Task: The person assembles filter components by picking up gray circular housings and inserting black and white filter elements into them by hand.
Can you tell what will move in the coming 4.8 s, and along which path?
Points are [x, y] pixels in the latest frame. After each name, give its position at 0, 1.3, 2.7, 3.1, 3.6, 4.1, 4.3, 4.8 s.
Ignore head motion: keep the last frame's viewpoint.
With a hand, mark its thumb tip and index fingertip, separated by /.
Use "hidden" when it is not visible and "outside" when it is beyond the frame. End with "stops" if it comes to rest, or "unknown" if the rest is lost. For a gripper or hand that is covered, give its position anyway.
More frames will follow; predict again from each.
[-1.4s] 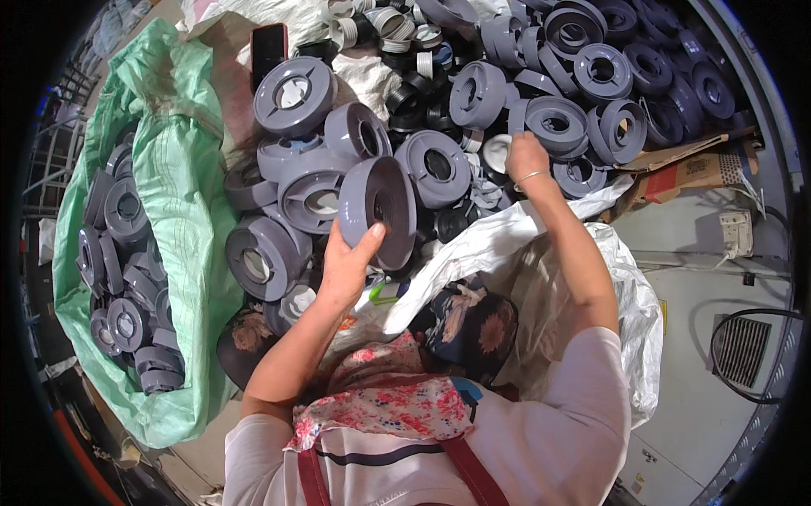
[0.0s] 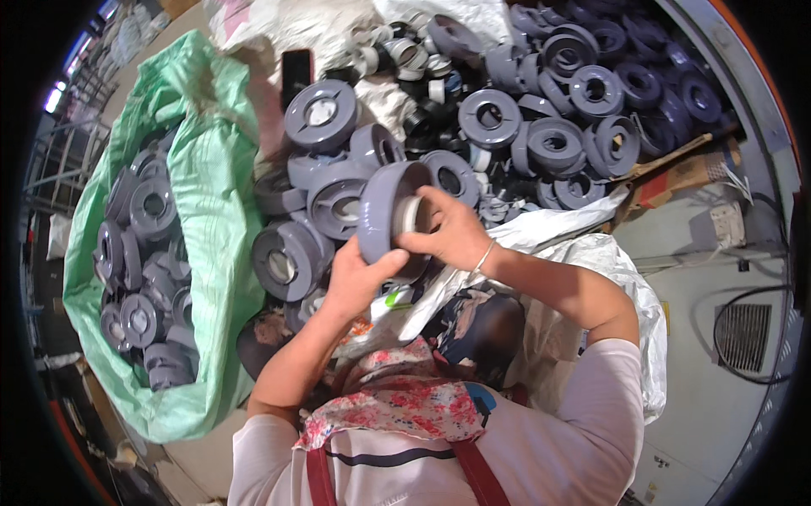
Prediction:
gray circular housing: [395, 215] [295, 171] stops
white filter insert: [412, 215] [286, 164] stops
gray circular housing: [489, 119] [490, 122] [399, 232] [401, 247] [301, 155] [293, 111] stops
black filter insert: hidden hidden [420, 229] [421, 246] hidden hidden hidden hidden
gray circular housing: [555, 145] [555, 145] [555, 145] [555, 145] [555, 145] [546, 160] [452, 185] [394, 217]
left hand: [400, 250]/[394, 235] [342, 224]/[327, 191] [383, 245]/[396, 231] [389, 268]/[396, 246] [328, 212]/[275, 154] [398, 233]/[391, 200] [426, 206]/[426, 203] [392, 229]/[394, 226]
right hand: [403, 242]/[415, 193] [488, 145]/[489, 133] [419, 266]/[421, 191] [420, 273]/[410, 209] [451, 172]/[470, 151] [512, 163]/[515, 166] [457, 248]/[464, 242] [459, 172]/[460, 133]

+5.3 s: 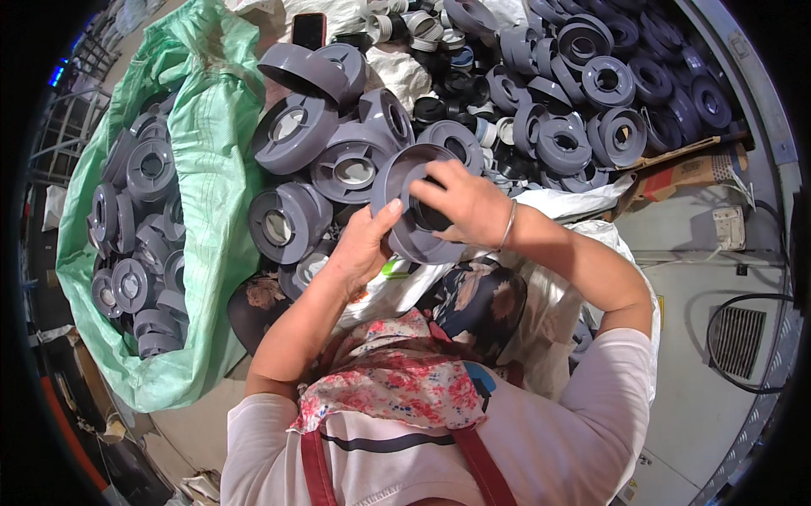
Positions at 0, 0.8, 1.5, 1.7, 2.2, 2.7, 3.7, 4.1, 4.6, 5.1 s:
gray circular housing: [418, 202] [273, 124] stops
black filter insert: [431, 209] [253, 128] [274, 124] stops
gray circular housing: [564, 145] [564, 145] [448, 202] [417, 195] [419, 185] [411, 216] [404, 224] [400, 208] [384, 231] [395, 237]
white filter insert: hidden hidden [485, 126] [483, 125] [477, 144] [423, 221] [417, 227] [417, 214] hidden hidden
gray circular housing: hidden hidden hidden [561, 167] [561, 167] [561, 167] [561, 167] [561, 167] [561, 168] [460, 148]
left hand: [397, 201]/[413, 197] [303, 175]/[252, 130] [413, 183]/[424, 177] [393, 199]/[399, 183] [412, 196]/[412, 184] [390, 221]/[402, 211] [384, 218]/[397, 212] [402, 246]/[391, 213] [389, 268]/[381, 234] [439, 143]/[441, 150]
right hand: [440, 232]/[418, 183] [467, 149]/[485, 131] [483, 146]/[470, 153] [475, 134]/[497, 124] [491, 136]/[494, 132] [441, 240]/[410, 197] [436, 250]/[400, 211] [410, 245]/[421, 189] [528, 191]/[544, 179] [468, 168]/[466, 151]

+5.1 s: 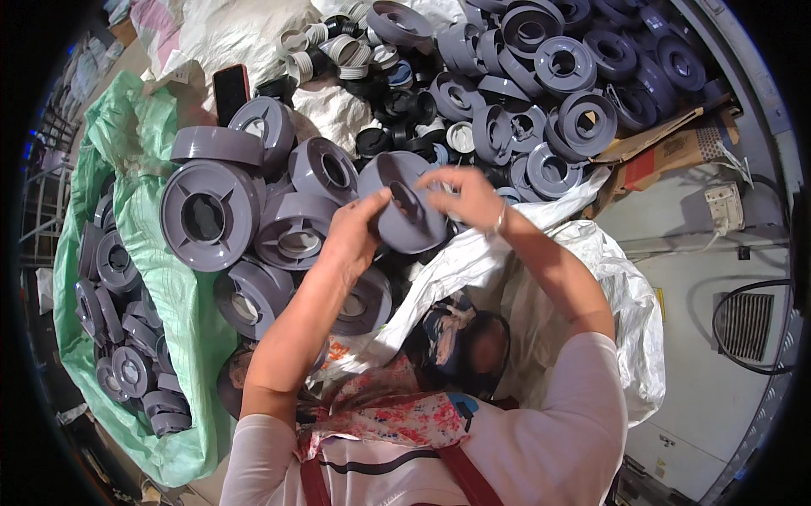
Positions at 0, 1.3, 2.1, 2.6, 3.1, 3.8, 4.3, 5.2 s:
gray circular housing: [403, 202] [364, 310] [355, 266] [355, 286] [347, 260] [355, 267] [358, 317] [358, 317]
white filter insert: [461, 137] [383, 300] [377, 257] [373, 280] [369, 268] hidden hidden hidden
gray circular housing: hidden [462, 100] [462, 100] [462, 100] [462, 100] [462, 100] [402, 168] [332, 267]
black filter insert: hidden hidden hidden hidden hidden [427, 109] [408, 139] [341, 259]
left hand: [385, 191]/[393, 193] [348, 295]/[365, 272] [357, 280]/[351, 263] [351, 297]/[356, 268] [374, 317]/[344, 265] [368, 313]/[366, 276] [374, 213]/[369, 193] [303, 292]/[317, 265]
right hand: [425, 209]/[422, 187] [415, 293]/[367, 282] [379, 277]/[387, 228] [393, 298]/[360, 251] [376, 244]/[387, 304] [417, 121]/[446, 94] [441, 237]/[421, 194] [352, 226]/[355, 221]

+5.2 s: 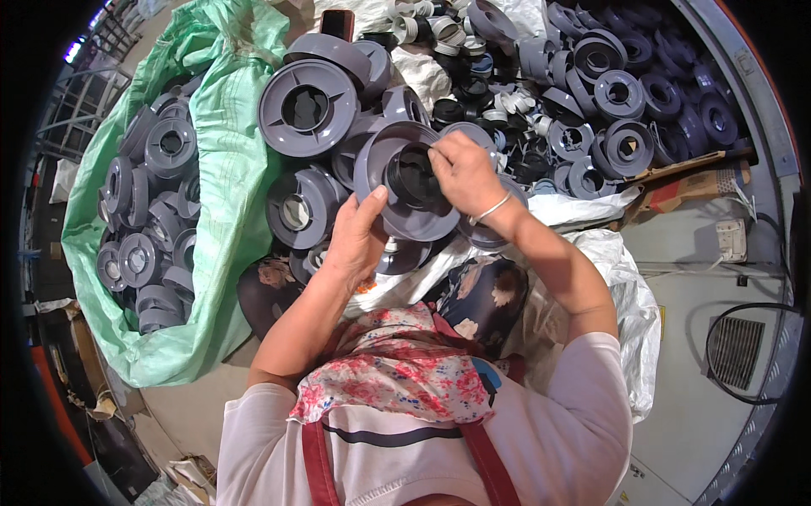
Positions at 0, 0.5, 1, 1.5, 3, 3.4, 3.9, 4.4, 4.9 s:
gray circular housing: [408, 180] [409, 191] [419, 207] [417, 216] [369, 183] [355, 187] stops
black filter insert: [416, 177] [425, 187] [432, 211] [434, 216] [364, 186] stops
gray circular housing: [494, 218] [494, 218] [494, 218] [494, 218] [493, 176] [449, 167] [448, 178] [413, 209] [373, 203]
black filter insert: hidden hidden hidden hidden hidden [537, 162] [459, 177] [432, 207] [400, 203]
left hand: [382, 188]/[393, 177] [392, 205]/[398, 188] [403, 217]/[410, 202] [411, 237]/[408, 213] [396, 207]/[391, 185] [418, 174]/[422, 176] [430, 189]/[436, 180] [399, 211]/[410, 200] [397, 233]/[385, 205]
right hand: [433, 154]/[435, 151] [417, 211]/[436, 167] [445, 237]/[421, 187] [423, 243]/[439, 199] [473, 229]/[480, 204] [530, 179]/[531, 175] [456, 203]/[460, 162] [435, 241]/[428, 175] [410, 239]/[423, 175]

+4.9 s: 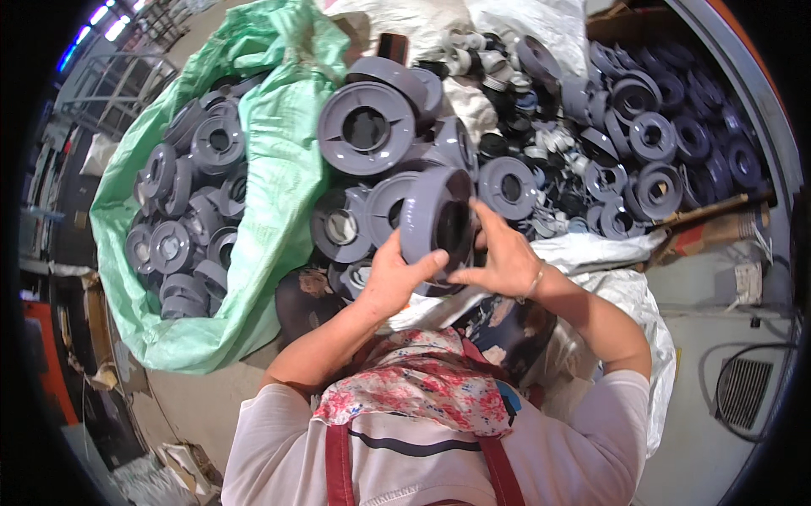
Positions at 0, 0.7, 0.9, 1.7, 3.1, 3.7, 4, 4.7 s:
gray circular housing: [387, 78] [387, 78] [396, 74] [211, 55] hidden hidden hidden hidden
gray circular housing: [366, 128] [389, 123] [380, 134] [170, 79] hidden hidden hidden hidden
black filter insert: [365, 129] [388, 123] [380, 135] hidden hidden hidden hidden hidden
gray circular housing: [437, 228] [189, 117] [189, 117] hidden hidden hidden hidden hidden
gray circular housing: [342, 224] [342, 224] [342, 224] [342, 224] [342, 224] [342, 224] [366, 219] [227, 138]
gray circular housing: hidden hidden hidden [396, 149] [429, 167] hidden hidden hidden
left hand: [452, 259]/[441, 231] [361, 149]/[366, 157] [354, 141]/[370, 148] [112, 80]/[128, 66] [444, 205]/[422, 160] [328, 231]/[340, 236] [357, 226]/[350, 255] [194, 134]/[180, 135]
right hand: [459, 265]/[478, 207] [448, 69]/[454, 90] [427, 94]/[437, 92] outside [478, 135]/[463, 136] [370, 118]/[389, 132] [389, 166]/[408, 179] [307, 56]/[327, 48]

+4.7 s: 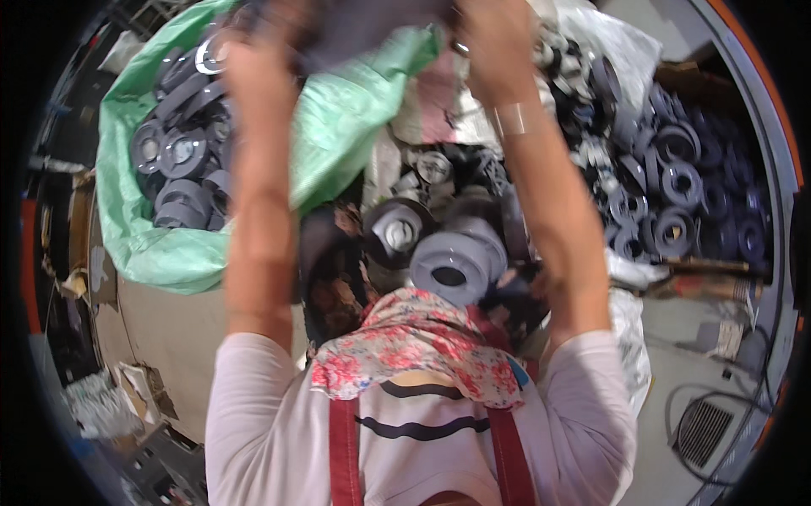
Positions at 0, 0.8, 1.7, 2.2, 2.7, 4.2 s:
gray circular housing: [449, 272] [470, 253] [488, 269] [359, 176] hidden hidden
black filter insert: [447, 276] [469, 253] [484, 270] [326, 186] hidden hidden
gray circular housing: [554, 181] [547, 182] [564, 227] [625, 77] hidden hidden
left hand: [301, 13]/[265, 17] [458, 241]/[441, 221] [478, 246]/[471, 221] [321, 131]/[323, 85] [308, 177]/[311, 170] [438, 290]/[454, 268]
right hand: outside [547, 185]/[571, 190] [578, 226]/[562, 219] [592, 84]/[559, 58] [419, 235]/[436, 204] [662, 232]/[687, 242]

